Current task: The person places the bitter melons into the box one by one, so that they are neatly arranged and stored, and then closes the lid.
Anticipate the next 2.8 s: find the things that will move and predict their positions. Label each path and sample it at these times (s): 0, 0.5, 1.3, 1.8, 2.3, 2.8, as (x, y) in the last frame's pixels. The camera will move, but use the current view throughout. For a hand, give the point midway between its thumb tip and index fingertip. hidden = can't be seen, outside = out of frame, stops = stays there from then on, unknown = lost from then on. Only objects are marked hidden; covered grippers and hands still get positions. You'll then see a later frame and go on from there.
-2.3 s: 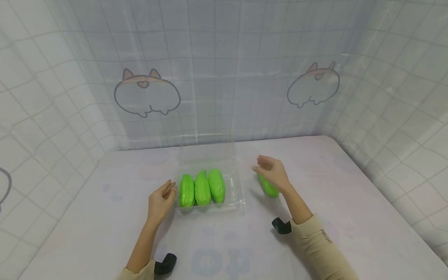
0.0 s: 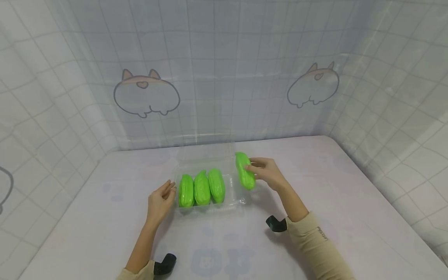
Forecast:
green bitter melon: (245, 171) (227, 173) (222, 177) (225, 178) (229, 180) (230, 180)
right hand: (241, 164) (224, 167) (219, 169) (219, 171) (222, 171) (226, 164)

